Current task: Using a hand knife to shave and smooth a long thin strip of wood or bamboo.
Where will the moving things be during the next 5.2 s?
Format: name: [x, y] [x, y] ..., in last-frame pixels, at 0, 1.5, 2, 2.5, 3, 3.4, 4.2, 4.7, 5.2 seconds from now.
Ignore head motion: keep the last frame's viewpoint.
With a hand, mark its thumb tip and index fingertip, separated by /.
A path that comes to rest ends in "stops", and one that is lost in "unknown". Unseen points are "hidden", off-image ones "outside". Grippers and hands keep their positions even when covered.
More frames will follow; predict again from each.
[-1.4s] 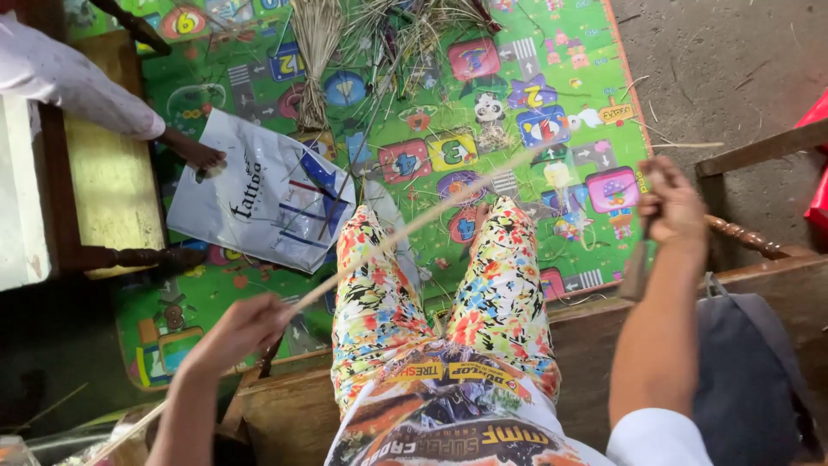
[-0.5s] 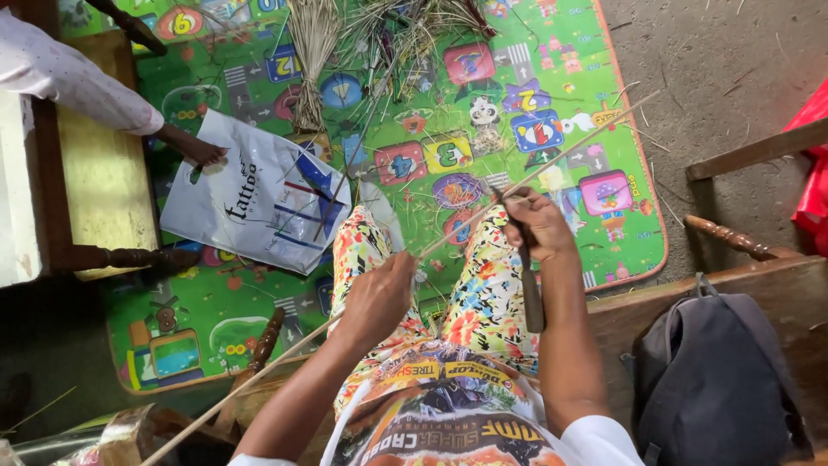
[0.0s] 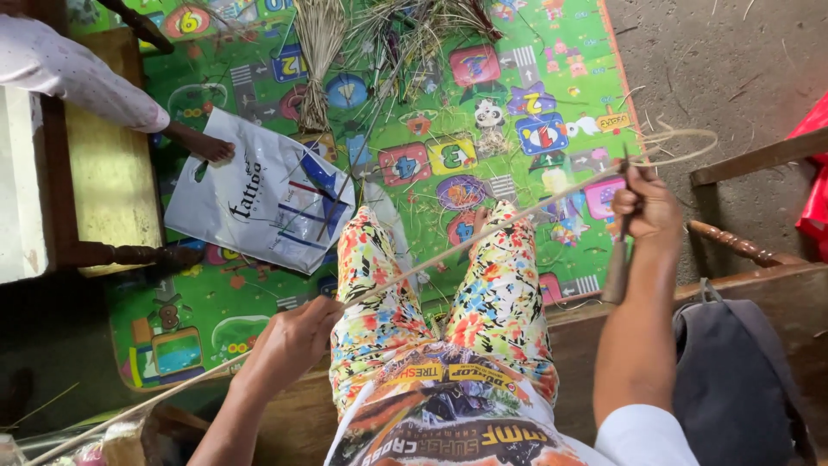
long thin bamboo strip: [349, 303] [452, 252] [423, 270] [364, 298] [391, 269] [408, 251] [344, 295] [346, 250] [424, 250]
hand knife with wooden handle: [624, 230] [509, 286] [558, 267] [657, 244] [584, 260] [555, 264] [614, 248] [604, 249] [510, 274]
left hand: [334, 317]/[335, 317] [454, 247]/[454, 253] [407, 275]/[411, 283] [317, 316]/[313, 330] [354, 281]/[354, 291] [439, 253]/[440, 257] [379, 281]/[395, 280] [372, 243]/[371, 237] [449, 236]/[457, 247]
right hand: [627, 171]/[626, 165] [481, 250]/[480, 225] [544, 226]/[549, 203] [679, 185]/[680, 169] [586, 201]/[586, 174] [547, 202]/[553, 187] [623, 183]/[624, 173] [602, 191]/[611, 162] [489, 227]/[490, 208]

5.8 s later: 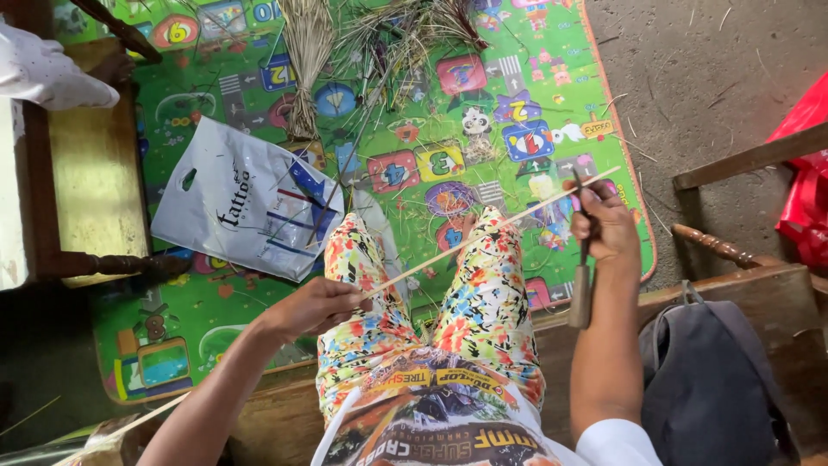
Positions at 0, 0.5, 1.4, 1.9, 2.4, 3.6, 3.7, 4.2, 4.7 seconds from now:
long thin bamboo strip: [356, 300] [340, 263] [368, 258] [357, 247] [379, 275] [440, 290] [441, 289] [414, 309] [380, 341]
hand knife with wooden handle: [583, 249] [536, 276] [546, 277] [545, 293] [573, 248] [519, 294] [519, 294] [524, 294] [529, 297]
left hand: [354, 299]/[367, 308] [325, 282]/[334, 289] [383, 244]/[385, 253] [387, 218]/[382, 216] [405, 260]/[406, 262] [498, 257]/[493, 262] [498, 256]/[493, 262] [453, 292]/[451, 298] [391, 339]/[382, 354]
right hand: [584, 192]/[584, 180] [509, 226]/[513, 213] [555, 246]/[552, 246] [551, 242]/[538, 232] [587, 195]/[588, 182] [505, 253]/[505, 244] [505, 253]/[506, 245] [512, 250]/[513, 244] [521, 251]/[523, 245]

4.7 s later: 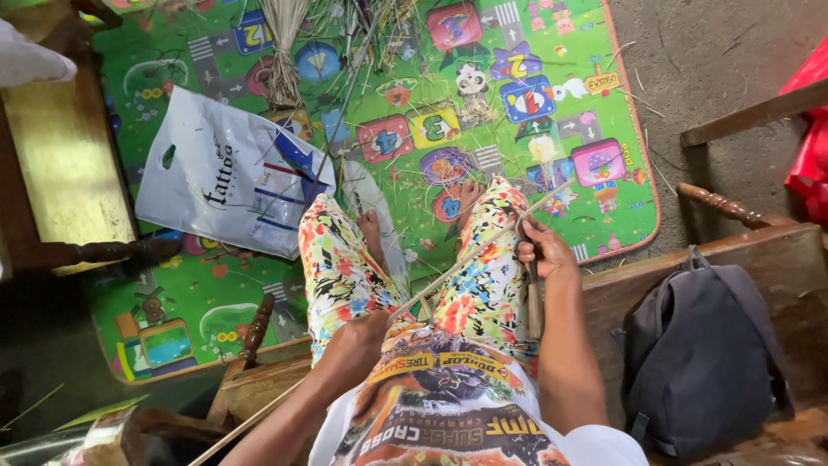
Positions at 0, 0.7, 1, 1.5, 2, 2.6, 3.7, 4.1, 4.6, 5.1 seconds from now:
long thin bamboo strip: [378, 326] [352, 306] [410, 291] [418, 291] [430, 289] [452, 262] [442, 272] [416, 290] [369, 340] [305, 385]
hand knife with wooden handle: [532, 272] [544, 254] [534, 269] [531, 265] [524, 249] [519, 247] [523, 241] [521, 240] [522, 239] [540, 244]
left hand: [388, 326]/[379, 342] [379, 298]/[385, 287] [438, 272]/[443, 270] [439, 272]/[446, 271] [454, 263]/[459, 264] [487, 239]/[491, 226] [477, 251]/[484, 243] [440, 279]/[448, 270] [380, 327]/[394, 320] [308, 390]/[323, 379]
right hand: [522, 224]/[525, 218] [548, 203]/[546, 205] [528, 223]/[531, 221] [513, 223]/[533, 226] [508, 232]/[520, 230] [501, 232]/[518, 227] [510, 230]/[521, 231] [507, 230]/[518, 230] [515, 227]/[521, 234] [535, 225]/[538, 236]

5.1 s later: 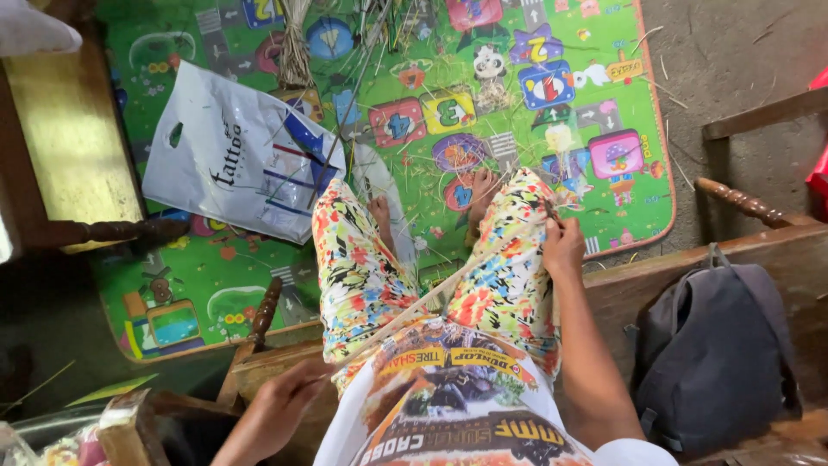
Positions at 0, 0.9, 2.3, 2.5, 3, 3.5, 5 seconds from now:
long thin bamboo strip: [317, 378] [417, 285] [440, 280] [452, 276] [449, 289] [435, 297] [363, 353]
hand knife with wooden handle: [556, 239] [529, 239] [522, 232] [521, 239] [516, 241] [515, 243] [549, 278]
left hand: [321, 384]/[335, 372] [484, 242]/[486, 234] [481, 264]/[473, 258] [502, 244]/[496, 244] [495, 244]/[491, 243] [462, 270]/[469, 265] [366, 352]/[363, 369]
right hand: [553, 220]/[555, 232] [516, 229]/[524, 224] [511, 223]/[517, 220] [507, 230]/[522, 227] [502, 235]/[513, 238] [500, 234]/[512, 236] [531, 228]/[525, 231]

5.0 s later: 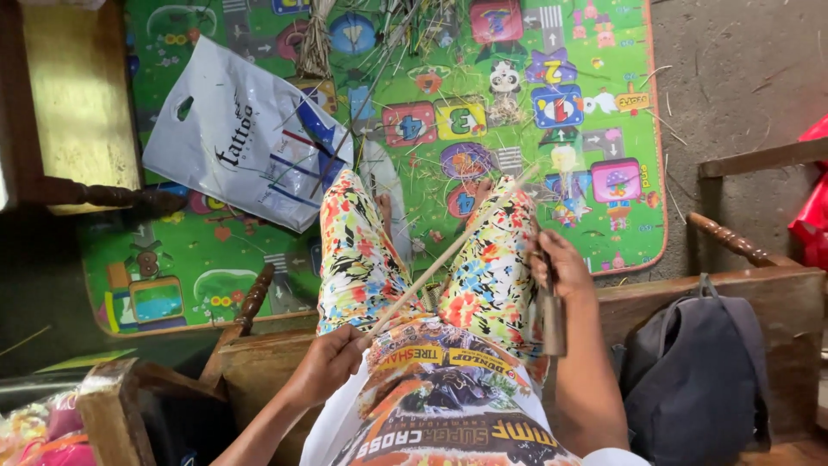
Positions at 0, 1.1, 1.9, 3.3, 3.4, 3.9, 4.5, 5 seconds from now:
long thin bamboo strip: [362, 342] [424, 302] [467, 303] [414, 359] [406, 348] [462, 284] [442, 334] [414, 327]
hand knife with wooden handle: [550, 287] [507, 277] [544, 307] [715, 220] [690, 240] [519, 318] [597, 265] [692, 237]
left hand: [366, 341]/[361, 357] [432, 290]/[440, 299] [463, 302]/[462, 304] [406, 366]/[403, 374] [407, 344]/[401, 355] [466, 283]/[463, 286] [443, 331]/[443, 341] [415, 325]/[410, 345]
right hand: [537, 238]/[531, 240] [494, 222]/[489, 210] [516, 271]/[515, 248] [761, 138]/[766, 130] [719, 156]/[725, 145] [482, 281]/[476, 260] [584, 214]/[577, 202] [724, 147]/[715, 141]

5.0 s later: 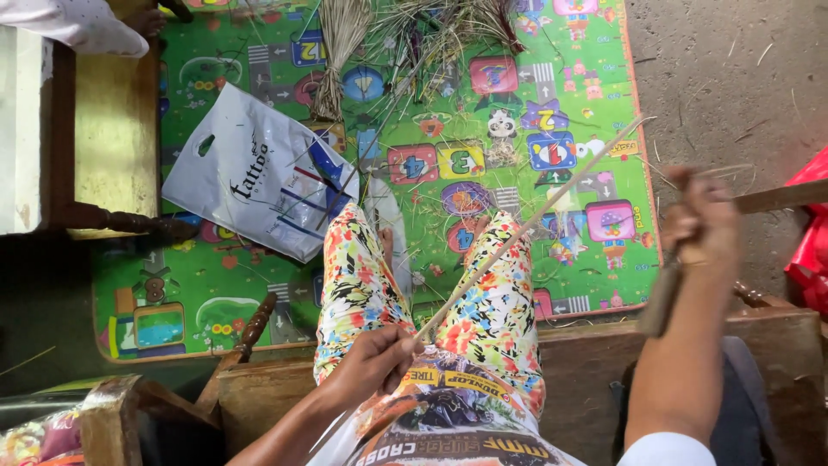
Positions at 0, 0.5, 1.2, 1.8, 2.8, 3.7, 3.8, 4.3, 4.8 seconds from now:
long thin bamboo strip: [411, 344] [462, 300] [421, 365] [446, 295] [454, 299] [430, 342] [428, 347] [424, 321] [436, 325]
hand knife with wooden handle: [673, 265] [520, 330] [648, 278] [516, 316] [515, 328] [595, 277] [609, 267] [565, 295] [551, 297]
left hand: [412, 342]/[407, 362] [464, 293]/[470, 306] [425, 360]/[426, 379] [451, 286]/[459, 300] [457, 292]/[463, 308] [438, 335]/[443, 353] [434, 345]/[440, 361] [434, 312]/[432, 332] [441, 317]/[448, 334]
right hand: [694, 183]/[686, 179] [489, 292]/[484, 271] [647, 216]/[641, 202] [485, 279]/[476, 253] [479, 293]/[472, 272] [591, 212]/[581, 194] [605, 205]/[599, 186] [537, 241]/[531, 222] [526, 249]/[515, 228]

